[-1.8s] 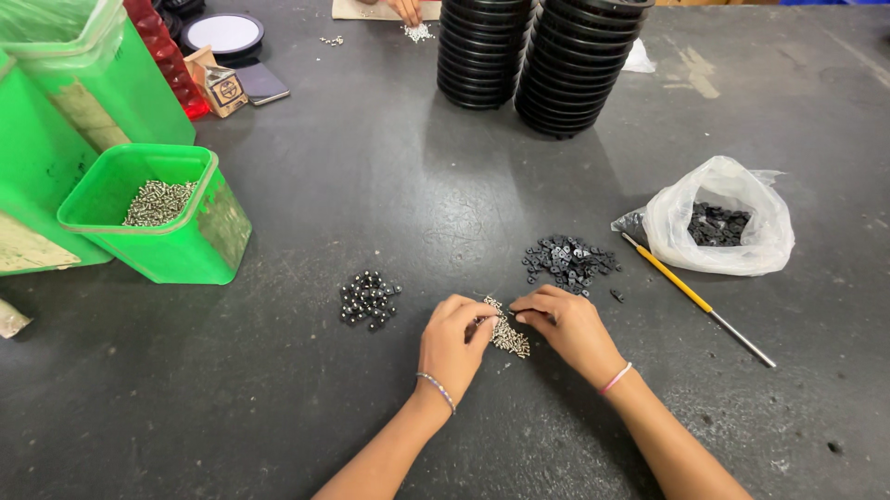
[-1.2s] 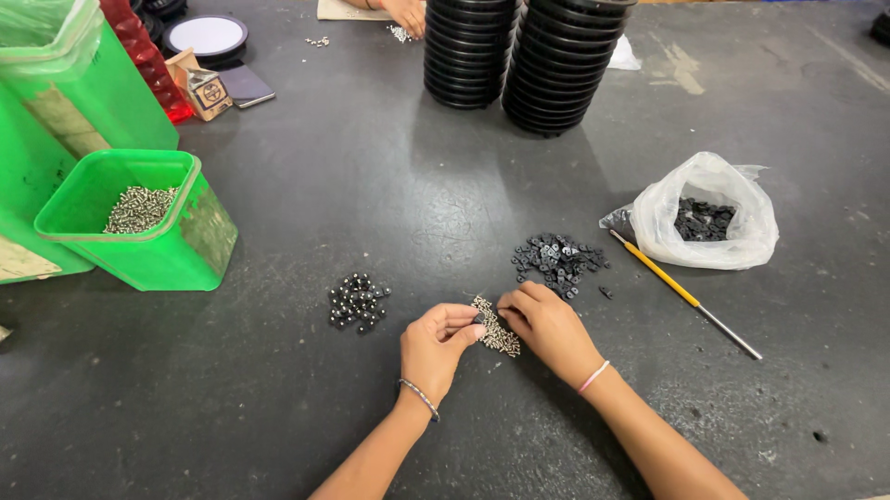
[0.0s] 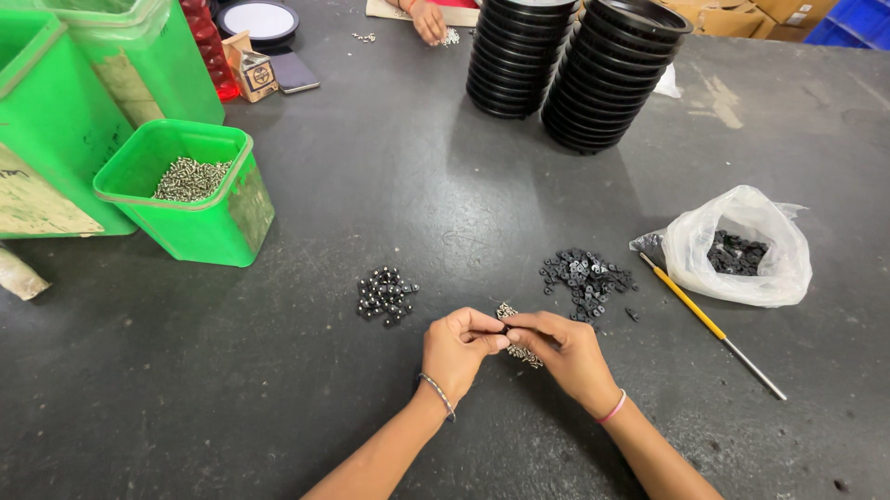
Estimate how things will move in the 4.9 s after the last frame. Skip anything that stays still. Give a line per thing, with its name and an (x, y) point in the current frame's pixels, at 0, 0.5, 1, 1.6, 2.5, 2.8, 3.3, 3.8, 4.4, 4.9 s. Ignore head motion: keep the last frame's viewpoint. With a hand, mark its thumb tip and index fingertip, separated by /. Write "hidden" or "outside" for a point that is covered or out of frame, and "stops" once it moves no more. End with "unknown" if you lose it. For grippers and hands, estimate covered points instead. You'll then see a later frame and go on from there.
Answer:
small black plastic piece: (505, 329) (505, 332) (439, 283) hidden hidden hidden hidden hidden hidden hidden
small black plastic piece: hidden hidden hidden (562, 316) (498, 319) (482, 310) (486, 313) (491, 323) (503, 324) (508, 327)
left hand: (501, 337)/(499, 327) (502, 343)/(499, 332) (434, 288)/(436, 279) (405, 292)/(396, 277) (494, 326)/(492, 322) (476, 313)/(477, 306) (477, 316)/(479, 310) (488, 330)/(489, 321) (498, 328)/(497, 322) (501, 336)/(501, 329)
right hand: (515, 337)/(509, 319) (515, 338)/(510, 325) (554, 304)/(553, 282) (567, 326)/(562, 311) (542, 318)/(534, 305) (523, 329)/(494, 299) (562, 316)/(550, 302) (540, 320)/(532, 305) (518, 332)/(519, 324) (519, 334)/(519, 325)

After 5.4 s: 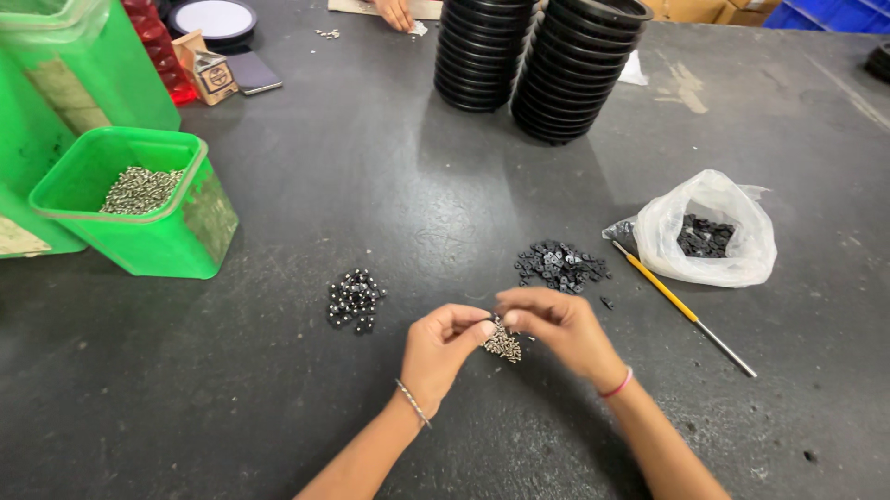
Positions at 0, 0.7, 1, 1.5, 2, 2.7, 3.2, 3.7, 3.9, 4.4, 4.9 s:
small black plastic piece: hidden hidden hidden hidden hidden hidden (550, 301) (484, 327) (480, 324) (479, 321) (487, 322)
left hand: (486, 327)/(486, 319) (473, 328)/(479, 319) (485, 331)/(484, 323) (491, 338)/(489, 330) (496, 336)/(495, 329) (361, 332)/(340, 307) (459, 328)/(453, 317) (479, 333)/(478, 330) (477, 329)/(476, 325) stops
right hand: (515, 319)/(505, 301) (535, 345)/(527, 338) (516, 325)/(512, 316) (506, 332)/(504, 323) (508, 331)/(501, 321) (564, 301)/(564, 288) (554, 306)/(555, 297) (526, 309)/(513, 298) (517, 323)/(508, 309) (516, 313)/(515, 300) (499, 331)/(497, 319)

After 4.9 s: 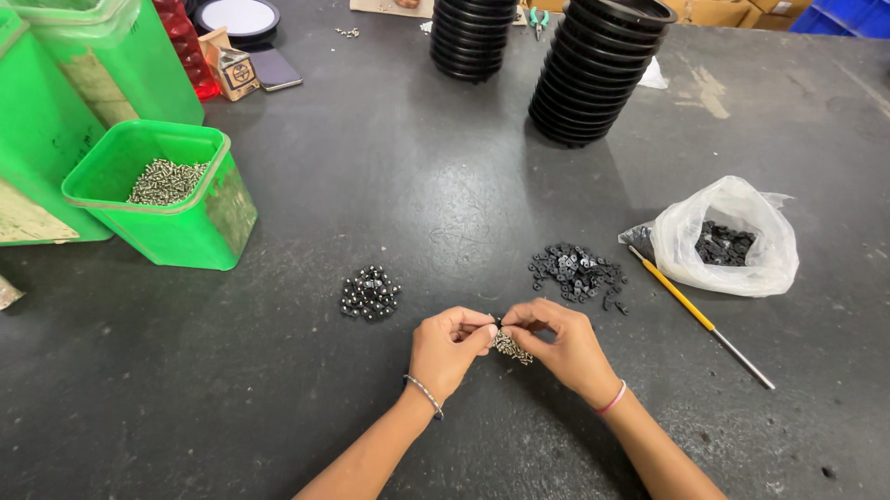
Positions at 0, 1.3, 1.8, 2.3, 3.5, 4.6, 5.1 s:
small black plastic piece: (498, 324) (481, 310) (478, 312) (488, 317) (497, 332) hidden hidden
small black plastic piece: hidden hidden hidden hidden hidden (554, 304) (503, 323)
left hand: (492, 327)/(491, 324) (472, 315)/(476, 308) (477, 319)/(477, 312) (486, 324)/(484, 319) (496, 336)/(489, 333) (445, 316)/(439, 298) (491, 333)/(488, 314)
right hand: (510, 333)/(508, 321) (551, 301)/(547, 285) (524, 325)/(518, 314) (523, 316)/(517, 304) (508, 338)/(502, 327) (559, 311)/(557, 302) (521, 332)/(515, 320)

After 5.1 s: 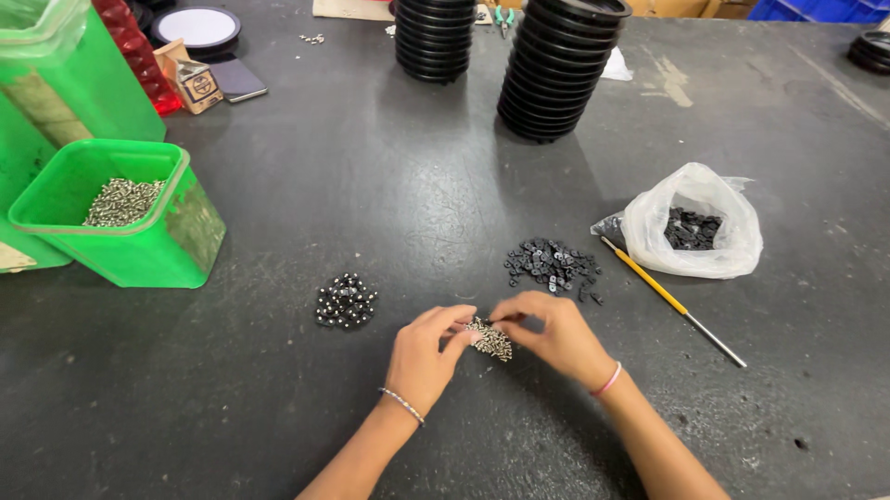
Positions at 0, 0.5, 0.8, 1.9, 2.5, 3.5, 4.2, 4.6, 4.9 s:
small black plastic piece: (485, 321) (468, 318) (468, 318) (484, 324) (464, 309) (485, 323) (486, 327) (354, 283) hidden
left hand: (475, 332)/(470, 312) (464, 323)/(464, 319) (463, 326)/(463, 314) (478, 331)/(478, 324) (462, 319)/(464, 311) (481, 332)/(480, 325) (483, 335)/(484, 327) (352, 287)/(348, 280) (357, 291)/(352, 274)
right hand: (504, 328)/(497, 316) (507, 318)/(500, 307) (504, 320)/(501, 309) (495, 327)/(488, 320) (527, 333)/(519, 318) (497, 326)/(497, 317) (497, 330)/(491, 321) (562, 278)/(558, 265) (541, 283)/(537, 267)

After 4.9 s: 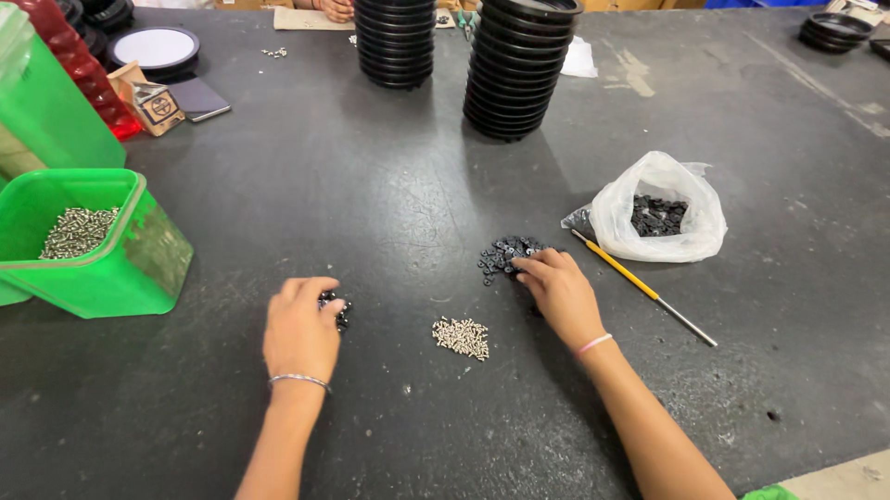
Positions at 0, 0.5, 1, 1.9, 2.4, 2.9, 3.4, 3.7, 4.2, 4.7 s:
small black plastic piece: hidden (496, 288) (454, 322) (461, 323) (466, 325) (445, 313) (448, 314) (450, 314) (452, 317) (461, 322)
left hand: (338, 302)/(331, 286) (433, 325)/(427, 312) (451, 328)/(450, 326) (454, 328)/(455, 325) (461, 332)/(462, 324) (444, 320)/(443, 314) (446, 323)/(450, 309) (446, 323)/(450, 311) (450, 324)/(450, 317) (458, 330)/(458, 325)
right hand: (521, 279)/(515, 264) (504, 292)/(501, 281) (498, 319)/(491, 306) (473, 329)/(469, 317) (477, 329)/(471, 317) (498, 314)/(490, 302) (486, 322)/(475, 314) (486, 319)/(479, 313) (485, 319)/(483, 309) (472, 328)/(473, 319)

